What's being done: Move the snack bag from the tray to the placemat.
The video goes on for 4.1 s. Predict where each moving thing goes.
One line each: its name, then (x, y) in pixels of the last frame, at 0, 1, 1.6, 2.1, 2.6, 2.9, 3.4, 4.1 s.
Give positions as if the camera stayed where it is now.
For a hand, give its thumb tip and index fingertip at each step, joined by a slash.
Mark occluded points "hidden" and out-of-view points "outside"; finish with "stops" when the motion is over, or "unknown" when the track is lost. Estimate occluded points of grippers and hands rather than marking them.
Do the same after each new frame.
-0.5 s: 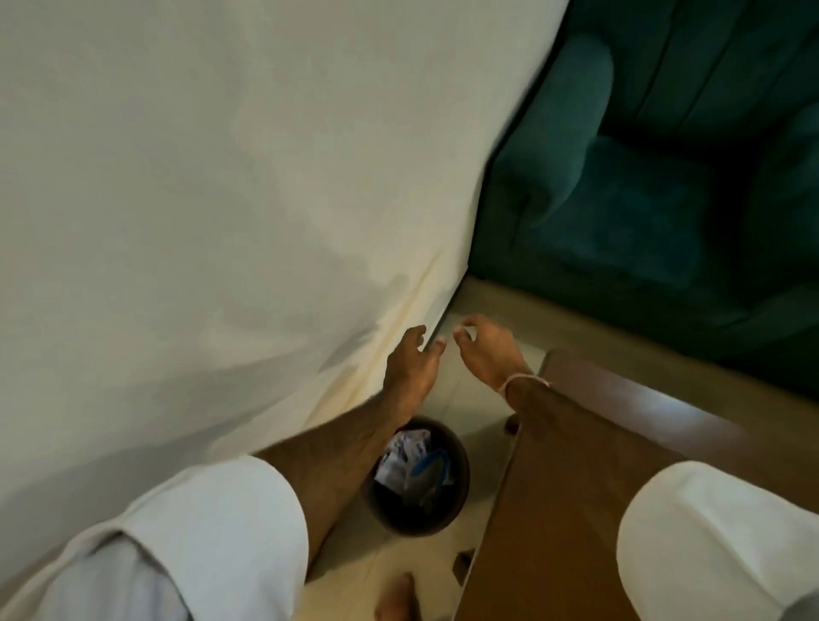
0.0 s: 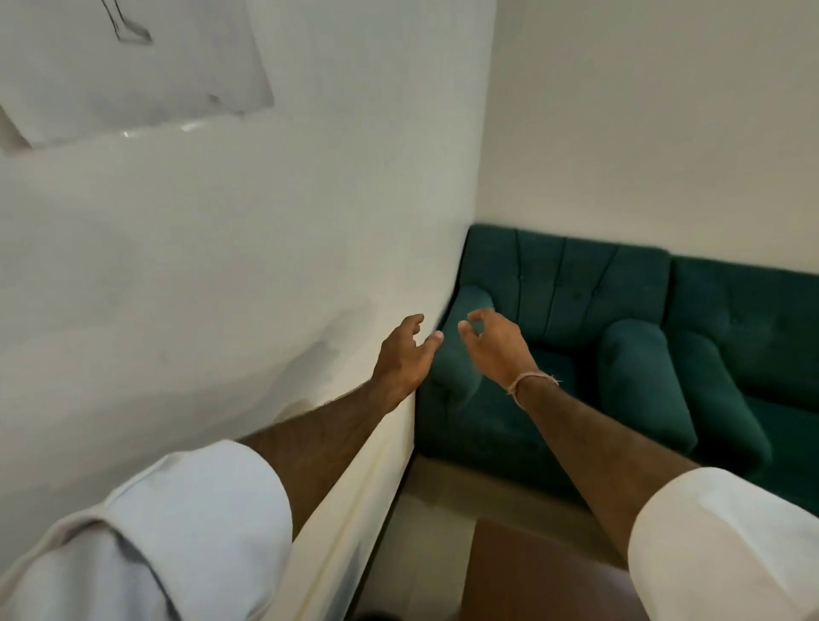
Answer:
left hand: (439, 333)/(422, 318) outside unknown
right hand: (461, 324)/(468, 321) outside unknown

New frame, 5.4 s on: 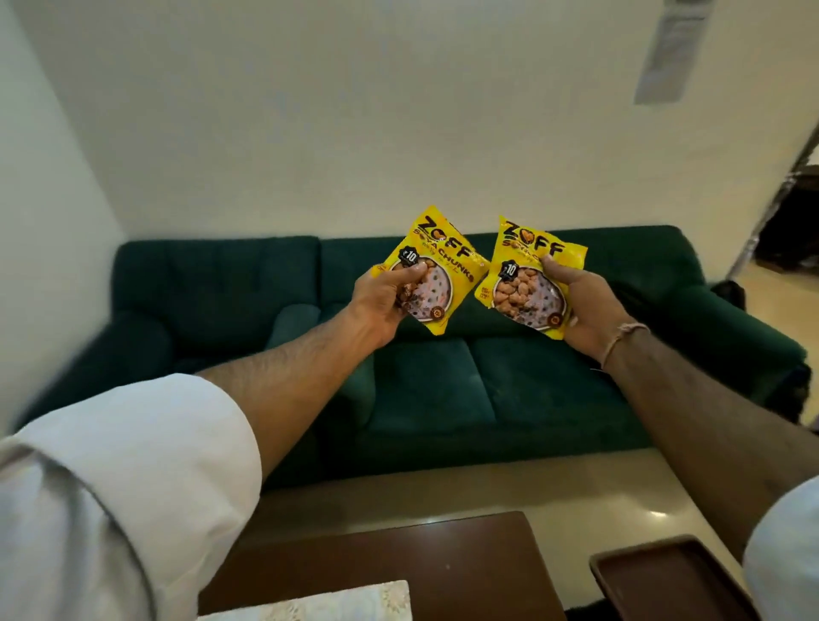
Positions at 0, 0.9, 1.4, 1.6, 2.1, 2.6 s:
yellow Zoff soya chunks bag: (431, 270) (181, 548) outside outside outside outside
yellow Zoff soya chunks bag: (532, 278) (348, 517) outside outside outside outside
left hand: (431, 276)/(422, 268) (177, 551)/(170, 546) outside outside outside outside
right hand: (540, 258)/(525, 262) (345, 500)/(349, 504) (362, 620)/outside outside outside outside

